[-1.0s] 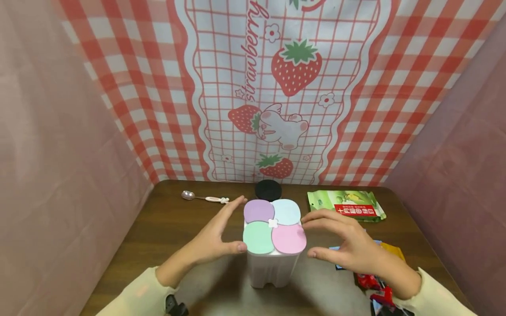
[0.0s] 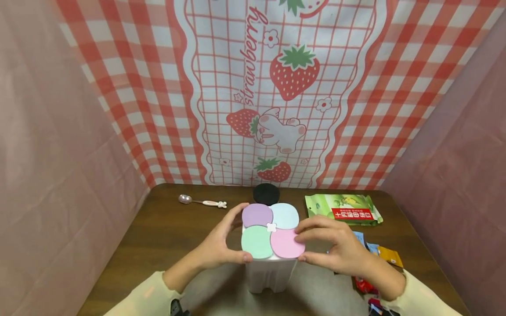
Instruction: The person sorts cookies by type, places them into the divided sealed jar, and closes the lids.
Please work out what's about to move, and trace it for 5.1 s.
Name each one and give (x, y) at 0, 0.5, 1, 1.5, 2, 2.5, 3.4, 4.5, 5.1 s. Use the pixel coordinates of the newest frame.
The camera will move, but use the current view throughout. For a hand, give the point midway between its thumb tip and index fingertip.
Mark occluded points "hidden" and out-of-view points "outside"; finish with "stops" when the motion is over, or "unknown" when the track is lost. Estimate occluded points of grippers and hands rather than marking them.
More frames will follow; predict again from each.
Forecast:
left hand: (250, 227) (251, 228) (252, 228) (251, 227) (249, 213) (276, 231) stops
right hand: (296, 248) (297, 248) (298, 235) (292, 216) (291, 213) (292, 213) (328, 212) (349, 247) (349, 249)

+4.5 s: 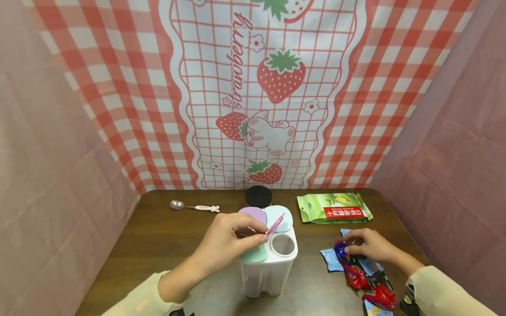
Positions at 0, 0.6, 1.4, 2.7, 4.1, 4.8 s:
dark blue-purple snack packet: (342, 251) (341, 252) (341, 254) (314, 213) (279, 247) (278, 247)
right hand: (341, 245) (341, 247) (343, 248) (321, 209) (284, 242) (281, 243)

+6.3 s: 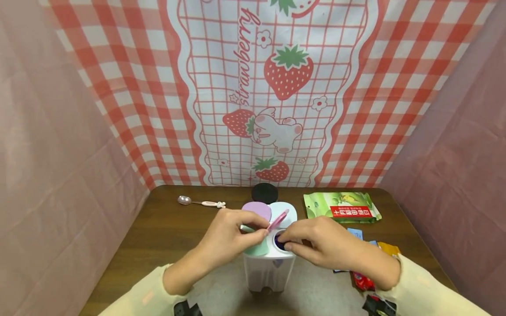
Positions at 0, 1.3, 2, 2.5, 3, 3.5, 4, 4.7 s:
red snack packet: (363, 282) (361, 278) (358, 280) (359, 279) (356, 266) (338, 239) (311, 230) (293, 235)
right hand: (283, 244) (361, 277) (360, 280) (362, 277) (357, 264) (344, 237) (321, 229) (293, 235)

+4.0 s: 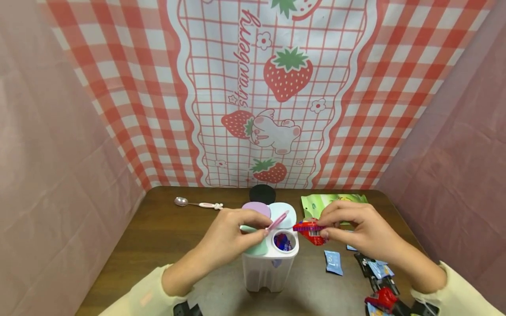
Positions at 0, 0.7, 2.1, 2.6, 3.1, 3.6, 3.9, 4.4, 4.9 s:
red snack packet: (311, 232) (293, 237) (279, 239) (280, 242) (284, 243) stops
right hand: (321, 231) (293, 237) (283, 245) (279, 245) (305, 237) (362, 250) (380, 270) (390, 287) (385, 292)

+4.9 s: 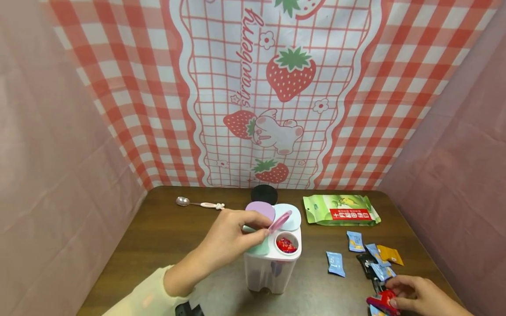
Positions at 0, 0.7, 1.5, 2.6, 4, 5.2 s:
red snack packet: (385, 301) (386, 297) (366, 259) (309, 234) (286, 240) (285, 244)
right hand: (388, 294) (392, 296) (370, 256) (315, 230) (286, 246) (287, 244)

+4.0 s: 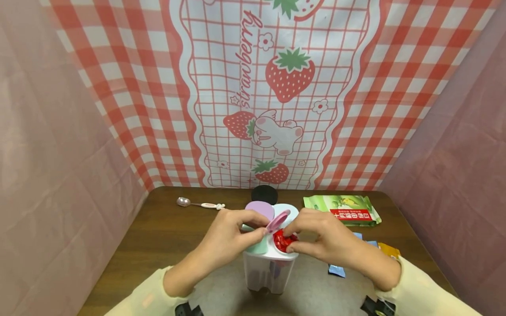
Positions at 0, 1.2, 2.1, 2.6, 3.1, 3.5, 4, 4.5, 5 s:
left hand: (268, 228) (268, 227) (268, 229) (251, 215) (248, 222) (248, 223) (250, 222) (250, 222) (239, 213)
right hand: (285, 245) (286, 244) (290, 221) (301, 243) (299, 251) (294, 235) (292, 224) (292, 224) (305, 236)

